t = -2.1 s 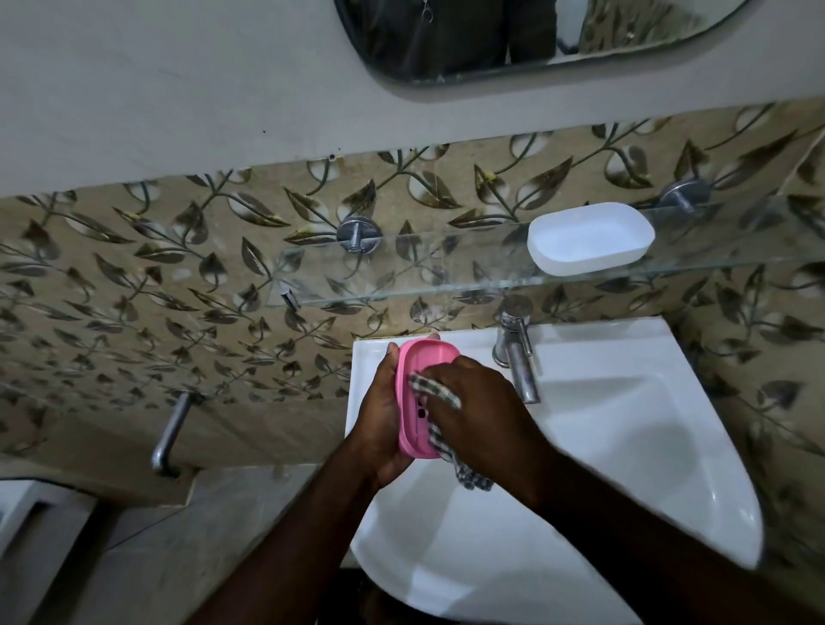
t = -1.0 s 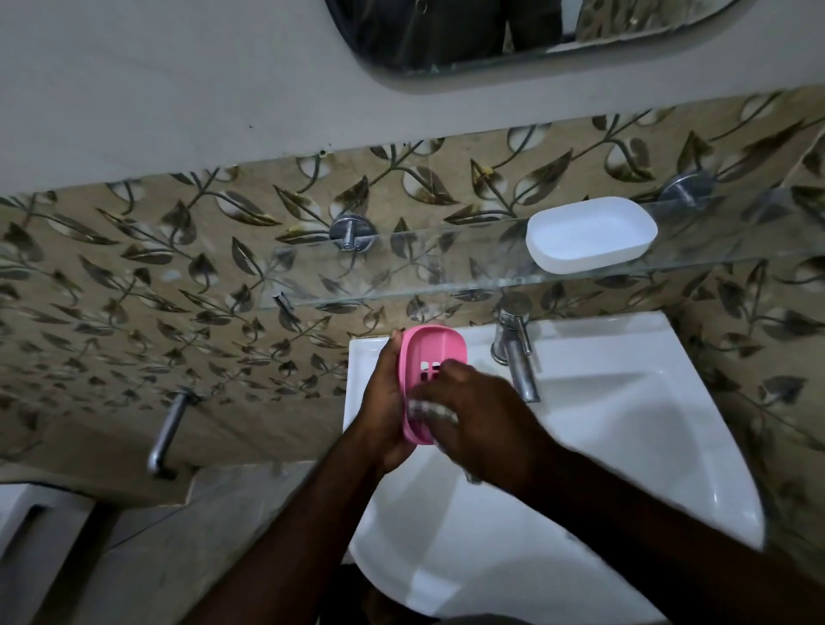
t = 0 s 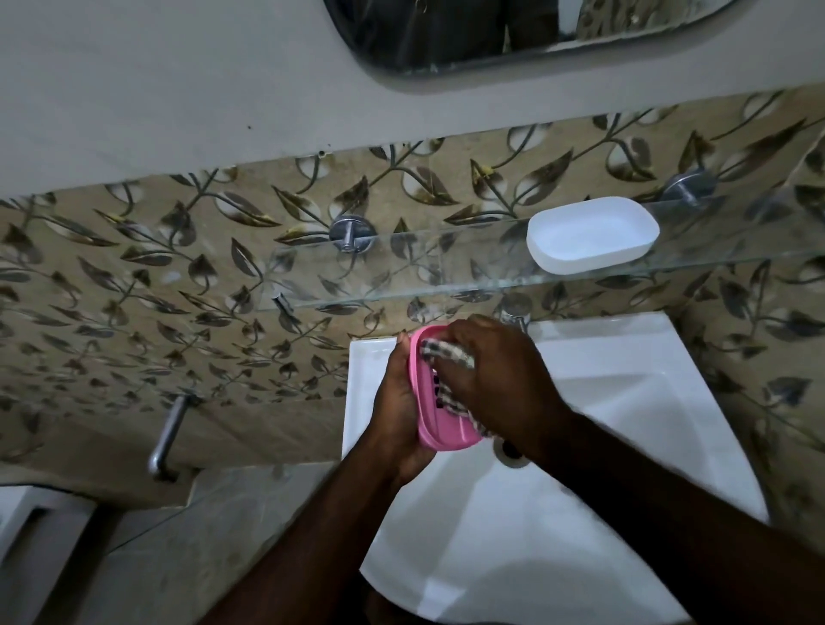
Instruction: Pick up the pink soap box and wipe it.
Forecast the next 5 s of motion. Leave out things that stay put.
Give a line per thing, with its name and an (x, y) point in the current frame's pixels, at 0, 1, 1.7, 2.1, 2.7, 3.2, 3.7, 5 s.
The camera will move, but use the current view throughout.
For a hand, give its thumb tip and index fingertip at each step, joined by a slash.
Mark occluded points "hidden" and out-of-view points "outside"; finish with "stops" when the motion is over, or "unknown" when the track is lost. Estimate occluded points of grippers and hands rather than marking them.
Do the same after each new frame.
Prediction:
pink slotted soap box: (438, 388) (422, 369) (432, 367) (439, 384) (429, 382) (435, 401) (432, 412) (452, 404)
checkered cloth: (449, 384) (443, 389) (454, 432) (447, 429) (454, 411) (456, 408) (454, 466) (477, 472)
left hand: (410, 339)/(465, 351) (416, 321)/(463, 337) (399, 321)/(449, 345) (412, 328)/(457, 359) (394, 333)/(441, 352) (397, 346)/(455, 366) (391, 355)/(453, 371) (421, 353)/(472, 368)
right hand: (433, 359)/(431, 343) (420, 336)/(438, 353) (428, 400)/(440, 409) (432, 423)/(409, 412) (438, 392)/(433, 380) (441, 378)/(445, 375) (436, 461)/(430, 438) (469, 480)/(447, 470)

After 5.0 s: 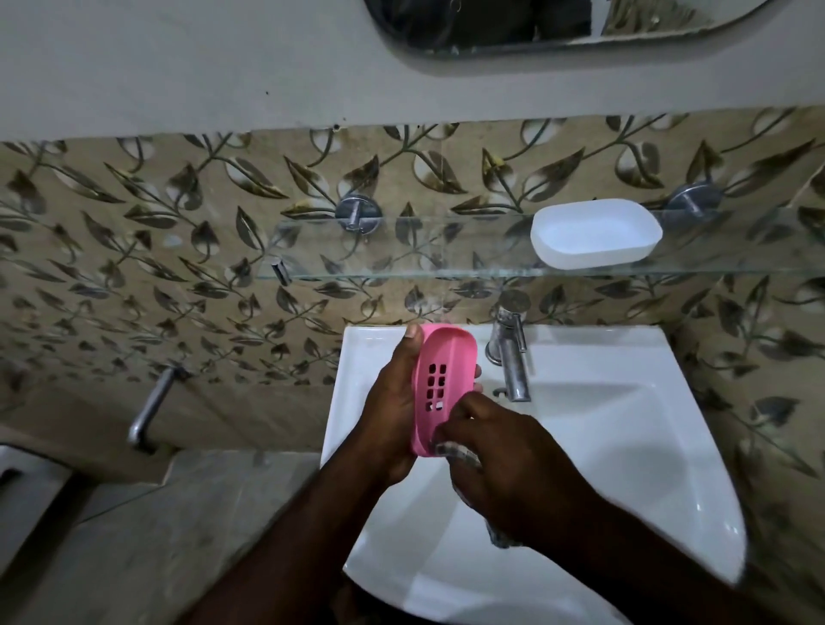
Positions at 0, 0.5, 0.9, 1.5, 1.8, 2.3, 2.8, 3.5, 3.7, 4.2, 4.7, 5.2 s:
pink slotted soap box: (442, 388) (450, 392) (452, 398) (438, 377) (410, 356) (395, 393) (413, 393) (394, 420) (388, 424) (399, 420) (407, 431) (413, 435)
checkered cloth: (460, 456) (474, 382) (474, 402) (457, 390) (430, 410) (428, 427) (453, 419) (443, 434) (439, 437) (448, 437) (431, 399) (430, 394)
left hand: (416, 331)/(465, 355) (431, 328)/(480, 343) (425, 336)/(492, 353) (425, 315)/(470, 342) (397, 299)/(437, 336) (417, 353)/(424, 342) (408, 340)/(438, 347) (374, 336)/(429, 344) (361, 338)/(430, 366) (381, 351)/(440, 388) (386, 361)/(447, 398) (383, 364)/(450, 393)
right hand: (452, 463)/(430, 453) (461, 352)/(475, 355) (466, 346)/(481, 360) (457, 336)/(474, 341) (423, 347)/(426, 365) (395, 375)/(417, 359) (422, 363)/(435, 353) (412, 385)/(423, 374) (418, 378)/(424, 377) (425, 406)/(442, 391) (421, 392)/(418, 368) (424, 388)/(422, 373)

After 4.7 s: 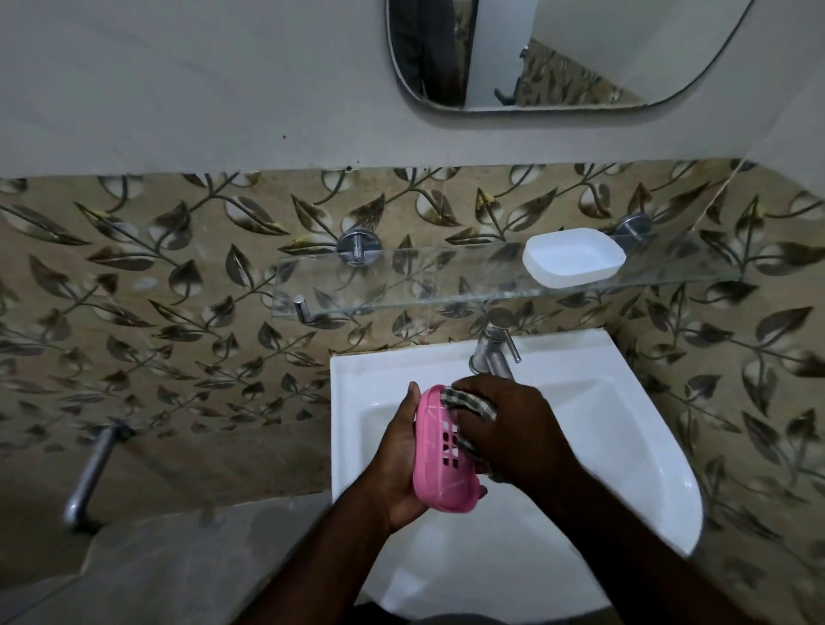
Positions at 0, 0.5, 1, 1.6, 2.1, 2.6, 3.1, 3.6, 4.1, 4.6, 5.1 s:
pink slotted soap box: (445, 448) (449, 452) (455, 455) (434, 446) (434, 442) (422, 415) (419, 412) (412, 403) (407, 394) (404, 394) (400, 389)
checkered cloth: (467, 415) (466, 410) (456, 409) (455, 448) (458, 440) (444, 468) (449, 499) (442, 493) (426, 478) (432, 453) (422, 462)
left hand: (413, 386)/(476, 413) (410, 388)/(475, 407) (427, 390)/(477, 409) (421, 381)/(471, 397) (423, 381)/(469, 397) (407, 364)/(452, 393) (394, 361)/(431, 383) (379, 355)/(424, 378) (376, 346)/(411, 357) (379, 345)/(408, 356) (371, 338)/(410, 357)
right hand: (456, 410)/(449, 388) (462, 406)/(453, 392) (445, 398)/(441, 397) (433, 396)/(440, 405) (435, 388)/(435, 395) (422, 421)/(420, 429) (414, 462)/(417, 464) (411, 458)/(410, 459) (407, 470)/(391, 465) (430, 453)/(416, 442) (411, 452)/(394, 447)

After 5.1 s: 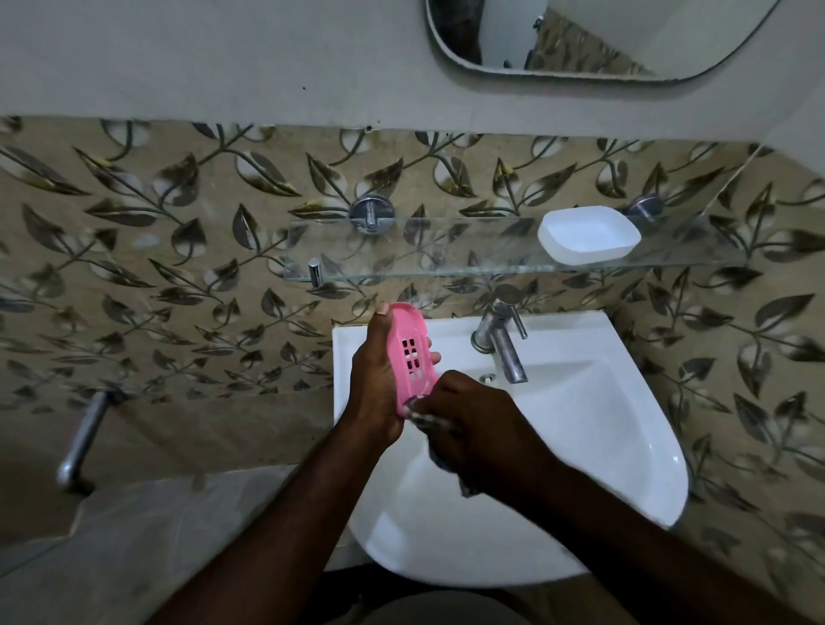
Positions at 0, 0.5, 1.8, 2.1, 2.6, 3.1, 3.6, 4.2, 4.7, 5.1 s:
pink slotted soap box: (411, 360) (412, 360) (423, 386) (422, 387) (425, 381) (427, 376) (424, 373) (471, 364) (484, 341) (488, 345)
checkered cloth: (436, 429) (433, 415) (460, 386) (446, 368) (463, 386) (463, 415) (457, 415) (505, 370) (520, 420) (533, 405)
left hand: (387, 307)/(421, 329) (388, 306)/(427, 336) (412, 323)/(446, 337) (410, 323)/(448, 337) (415, 317)/(453, 345) (418, 306)/(450, 323) (414, 307)/(448, 334) (462, 298)/(486, 322) (469, 288)/(492, 307) (483, 280)/(486, 310)
right hand: (426, 419)/(408, 414) (436, 425)/(425, 418) (448, 337)/(468, 348) (432, 326)/(450, 337) (450, 339)/(457, 336) (452, 363)/(467, 369) (445, 367)/(461, 370) (493, 314)/(512, 325) (494, 370)/(514, 375) (506, 362)/(522, 365)

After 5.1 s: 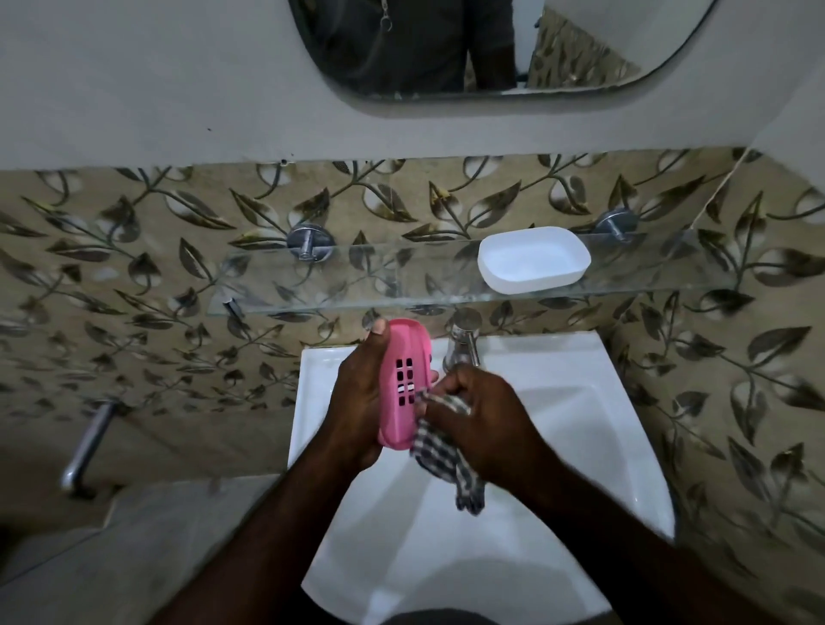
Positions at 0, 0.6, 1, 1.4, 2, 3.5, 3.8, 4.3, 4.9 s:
pink slotted soap box: (405, 383) (427, 402) (414, 406) (417, 395) (420, 398) (421, 369) (447, 383) (450, 389) (427, 372)
checkered cloth: (445, 451) (478, 478) (466, 487) (465, 486) (481, 479) (448, 412) (461, 347) (475, 396) (460, 475)
left hand: (386, 317)/(416, 342) (407, 344)/(433, 361) (393, 345)/(426, 368) (391, 333)/(430, 352) (390, 342)/(431, 356) (398, 313)/(436, 335) (413, 311)/(455, 318) (441, 314)/(481, 327) (402, 315)/(426, 318)
right hand: (421, 402)/(437, 406) (450, 435)/(453, 427) (436, 441)/(438, 439) (440, 440)/(441, 440) (448, 440)/(448, 438) (440, 397)/(424, 380) (456, 308)/(451, 301) (464, 353)/(459, 340) (430, 408)/(451, 427)

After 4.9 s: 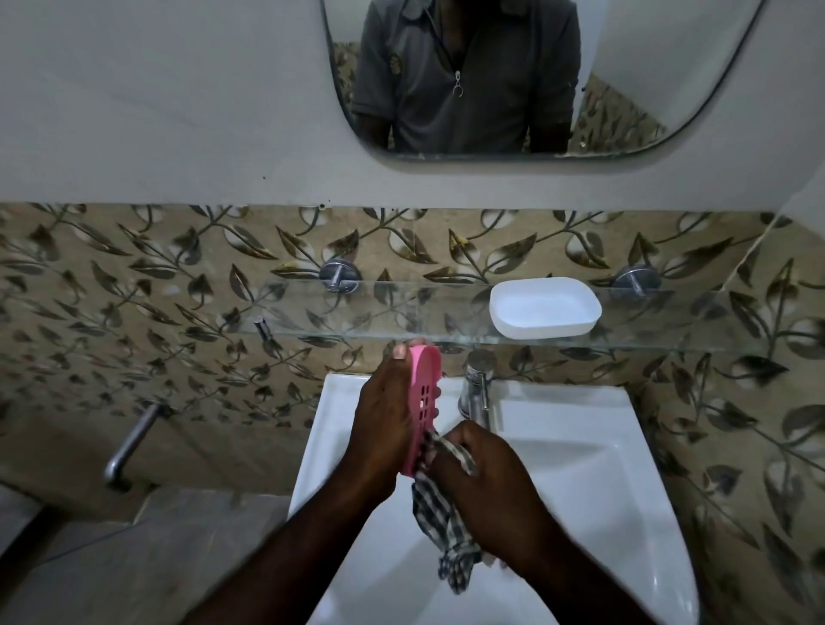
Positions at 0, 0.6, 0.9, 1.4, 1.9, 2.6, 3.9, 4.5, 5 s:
pink slotted soap box: (423, 406) (420, 421) (426, 458) (434, 423) (420, 414) (397, 422) (410, 421) (416, 420) (422, 419)
checkered cloth: (442, 513) (437, 492) (465, 433) (486, 451) (488, 428) (412, 434) (445, 425) (461, 418) (473, 437)
left hand: (401, 348)/(431, 355) (397, 363)/(436, 371) (427, 361)/(474, 396) (454, 413)/(465, 375) (417, 430)/(423, 426) (403, 428)/(410, 451) (405, 427)/(398, 457) (414, 427)/(410, 453) (415, 433)/(419, 434)
right hand: (422, 442)/(440, 463) (439, 431)/(446, 445) (450, 405)/(464, 368) (481, 395)/(473, 378) (477, 405)/(478, 365) (427, 435)/(402, 404) (439, 425)/(421, 380) (454, 416)/(440, 372) (465, 409)/(451, 375)

